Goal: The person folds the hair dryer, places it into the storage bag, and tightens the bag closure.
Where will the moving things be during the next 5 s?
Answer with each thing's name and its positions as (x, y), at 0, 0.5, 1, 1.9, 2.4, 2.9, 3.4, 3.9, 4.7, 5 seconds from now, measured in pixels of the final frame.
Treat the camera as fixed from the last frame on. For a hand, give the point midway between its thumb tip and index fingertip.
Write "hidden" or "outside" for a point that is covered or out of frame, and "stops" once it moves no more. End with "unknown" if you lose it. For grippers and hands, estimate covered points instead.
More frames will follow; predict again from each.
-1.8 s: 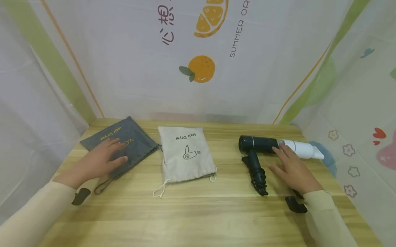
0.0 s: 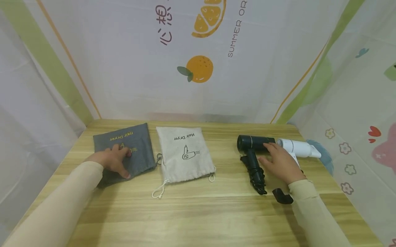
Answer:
black hair dryer: (251, 152) (251, 152) (250, 152) (251, 150) (251, 148) (245, 144) (238, 147) (234, 147) (221, 151) (212, 154)
right hand: (259, 152) (249, 161) (247, 164) (251, 162) (258, 163) (256, 155) (251, 155) (247, 155) (234, 158) (226, 159)

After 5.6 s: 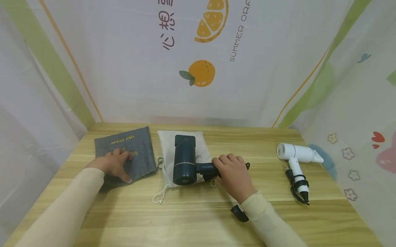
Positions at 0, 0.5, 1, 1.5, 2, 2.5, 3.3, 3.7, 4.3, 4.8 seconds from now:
left hand: (128, 171) (128, 171) (159, 161) (186, 167) (188, 167) (189, 166) (189, 162) (188, 161) (188, 162) (189, 165)

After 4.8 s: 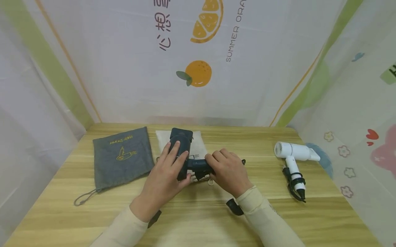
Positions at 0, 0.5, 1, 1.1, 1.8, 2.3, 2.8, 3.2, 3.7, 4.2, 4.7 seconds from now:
black hair dryer: (190, 161) (190, 162) (190, 164) (189, 164) (189, 165) (188, 165) (188, 167) (188, 167) (189, 168) (189, 169) (191, 172)
left hand: (186, 164) (186, 165) (185, 167) (184, 167) (183, 168) (183, 169) (182, 171) (182, 171) (182, 172) (182, 175) (183, 177)
right hand: (206, 165) (207, 165) (205, 167) (204, 167) (204, 168) (203, 168) (203, 170) (204, 170) (203, 170) (201, 173) (200, 174)

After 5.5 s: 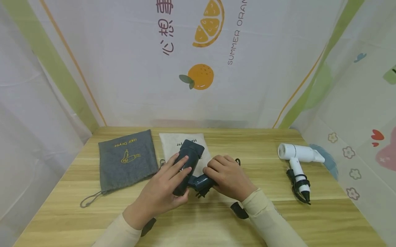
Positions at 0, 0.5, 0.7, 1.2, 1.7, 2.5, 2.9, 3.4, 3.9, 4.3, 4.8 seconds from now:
black hair dryer: (194, 174) (194, 176) (194, 176) (195, 177) (196, 178) (198, 180) (200, 182) (197, 180) (192, 182) (193, 182) (196, 177)
left hand: (187, 179) (186, 181) (187, 182) (186, 184) (188, 187) (192, 190) (192, 193) (188, 190) (184, 192) (184, 192) (180, 182)
right hand: (204, 177) (203, 178) (202, 178) (202, 179) (202, 181) (203, 181) (202, 181) (199, 182) (197, 188) (198, 189) (201, 187)

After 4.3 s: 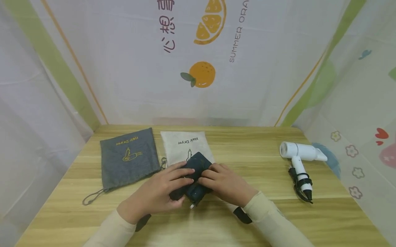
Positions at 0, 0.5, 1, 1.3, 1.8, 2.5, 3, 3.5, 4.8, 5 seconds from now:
black hair dryer: (194, 180) (197, 175) (202, 169) (208, 162) (210, 162) (209, 167) (204, 182) (202, 184) (207, 174) (207, 173)
left hand: (185, 190) (182, 180) (174, 173) (172, 176) (173, 187) (177, 168) (176, 160) (177, 163) (183, 168) (183, 169)
right hand: (199, 187) (202, 186) (207, 181) (212, 175) (212, 175) (212, 180) (208, 195) (205, 197) (206, 186) (205, 184)

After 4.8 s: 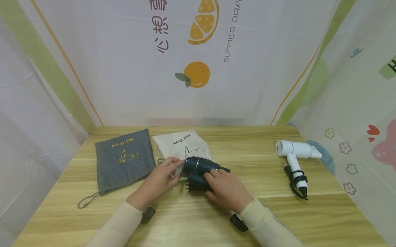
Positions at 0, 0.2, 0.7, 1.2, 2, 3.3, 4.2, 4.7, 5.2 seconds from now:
beige drawstring bag: (184, 154) (184, 154) (184, 153) (181, 153) (181, 153) (190, 149) stops
left hand: (179, 169) (179, 170) (181, 172) (181, 172) (187, 175) (184, 175) (181, 175) (181, 172) (189, 177)
right hand: (203, 186) (202, 184) (199, 180) (198, 178) (210, 159) (201, 160) (202, 161) (206, 164) (204, 166)

